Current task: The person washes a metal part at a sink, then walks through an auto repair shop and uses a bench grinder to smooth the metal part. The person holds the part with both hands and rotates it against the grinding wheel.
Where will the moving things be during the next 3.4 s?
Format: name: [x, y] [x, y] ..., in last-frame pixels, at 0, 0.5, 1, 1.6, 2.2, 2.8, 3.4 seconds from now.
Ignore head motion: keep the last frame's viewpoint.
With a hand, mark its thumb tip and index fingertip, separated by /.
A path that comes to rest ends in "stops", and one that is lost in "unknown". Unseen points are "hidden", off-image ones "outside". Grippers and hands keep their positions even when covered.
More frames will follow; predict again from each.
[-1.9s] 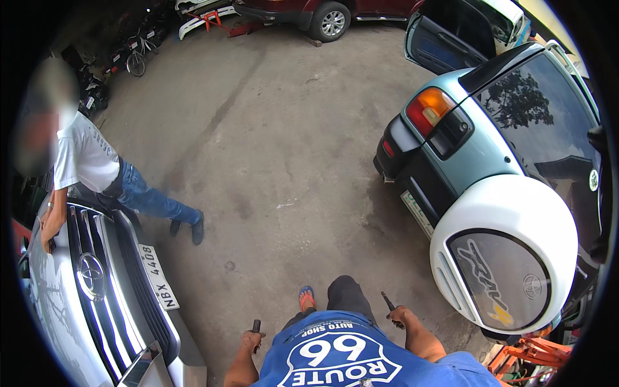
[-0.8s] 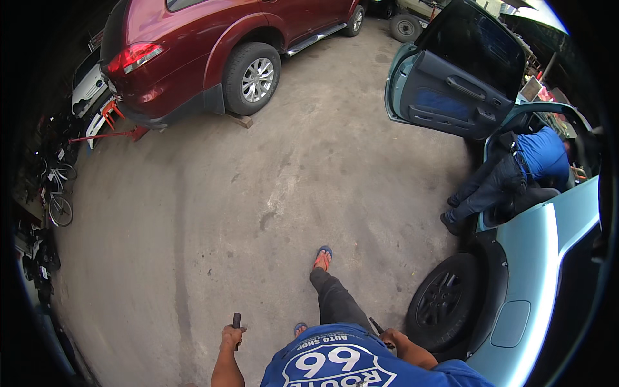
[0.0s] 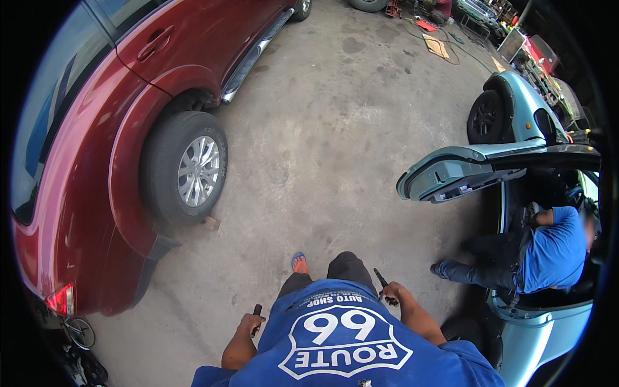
dark metal rod: [255, 317] [259, 161] [288, 78] [312, 29] [316, 1] [327, 5] hidden
dark metal pliers: [384, 283] [382, 169] [386, 82] [387, 28] [379, 15] [372, 6] outside
left hand: [265, 319]/[261, 324] [268, 165]/[262, 167] [294, 81]/[289, 80] [317, 30]/[314, 30] [319, 1]/[316, 2] [330, 4]/[328, 4] outside
right hand: [378, 295]/[383, 299] [377, 179]/[381, 183] [381, 86]/[384, 88] [384, 30]/[386, 32] [366, 18]/[369, 19] [371, 4]/[376, 7] outside

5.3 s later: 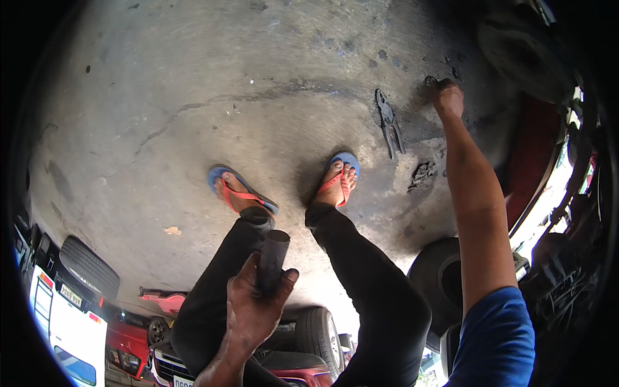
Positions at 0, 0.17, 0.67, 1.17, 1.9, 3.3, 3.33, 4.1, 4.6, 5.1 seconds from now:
dark metal rod: [271, 266] [278, 267] [282, 313] outside hidden outside outside [283, 377] [377, 340] [421, 326]
small metal bushing: [431, 82] [429, 84] [419, 245] outside hidden outside [197, 386] [236, 359] [333, 364] [356, 343]
left hand: [294, 273]/[278, 272] [298, 275]/[279, 276] [303, 324]/[278, 318] outside unknown
right hand: [432, 84]/[443, 85] [429, 86]/[438, 88] [441, 263]/[430, 247] unknown

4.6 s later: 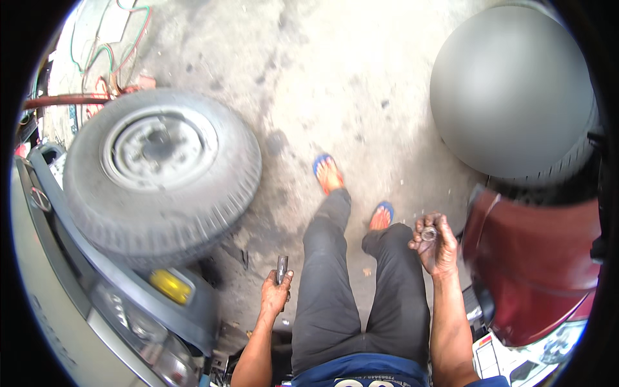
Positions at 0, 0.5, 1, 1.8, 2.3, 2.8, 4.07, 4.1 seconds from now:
dark metal rod: [281, 273] [218, 179] [150, 48] hidden hidden hidden [35, 118] [34, 121]
small metal bushing: [428, 234] [430, 81] hidden hidden hidden hidden hidden hidden
left hand: [290, 273]/[284, 281] [224, 165]/[212, 187] [156, 32]/[151, 58] unknown
right hand: [445, 216]/[430, 224] [428, 77]/[423, 76] unknown

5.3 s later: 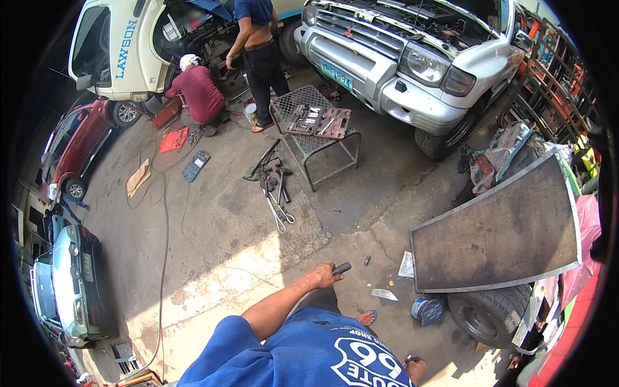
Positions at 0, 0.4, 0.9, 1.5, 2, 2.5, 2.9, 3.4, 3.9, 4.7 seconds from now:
dark metal rod: [339, 270] [248, 328] [224, 279] [202, 144] [214, 100] [230, 87] [233, 90] [232, 92] [231, 99] [216, 111]
small metal bushing: [410, 359] [382, 308] [342, 237] [297, 164] hidden hidden hidden hidden hidden hidden
left hand: [342, 277]/[330, 272] [256, 330]/[251, 338] [231, 282]/[225, 287] [200, 150]/[196, 140] [211, 103]/[208, 97] [229, 89]/[222, 87] [233, 91]/[230, 94] [233, 93]/[231, 96] [231, 100]/[228, 101] [213, 114]/[212, 113]
right hand: [408, 360]/[409, 359] [409, 309]/[414, 305] [343, 238]/[346, 237] [295, 166]/[299, 165] [254, 174]/[255, 175] [257, 132]/[257, 131] [230, 134]/[230, 134] [208, 128]/[206, 132] [212, 110]/[212, 110] [157, 55]/[154, 54]

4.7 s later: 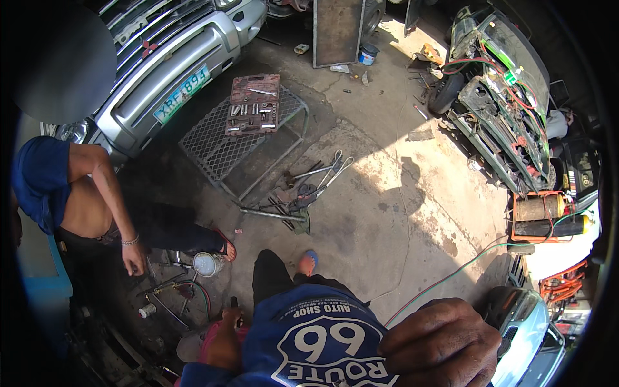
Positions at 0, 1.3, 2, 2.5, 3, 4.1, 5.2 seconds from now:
dark metal rod: [234, 308] [358, 81] [384, 35] [393, 19] hidden outside outside
left hand: [242, 311]/[240, 314] [362, 86]/[357, 86] [380, 31]/[375, 30] [394, 21]/[393, 19] [408, 14]/[407, 13] outside outside
right hand: outside [436, 137]/[437, 144] [434, 70]/[437, 73] [439, 28]/[438, 30] [449, 21]/[449, 22] [452, 4]/[451, 5] [447, 8]/[447, 9]

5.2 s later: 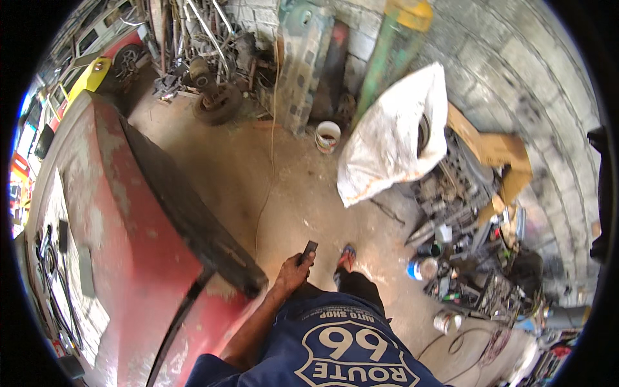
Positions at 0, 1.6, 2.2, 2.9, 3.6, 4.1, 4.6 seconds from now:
dark metal rod: [307, 253] [146, 92] [143, 75] [182, 70] [188, 73] [187, 75] [188, 88]
left hand: [315, 253]/[309, 265] [149, 89]/[150, 96] [145, 75]/[142, 79] [181, 72]/[179, 73] [187, 75]/[187, 77] [186, 76]/[188, 78] [186, 89]/[190, 88]
right hand: [376, 336]/[375, 336] [206, 82]/[211, 84] [180, 96]/[180, 100] [196, 96]/[198, 99] [199, 91]/[201, 94] [193, 75]/[198, 66] [199, 137]/[201, 139]

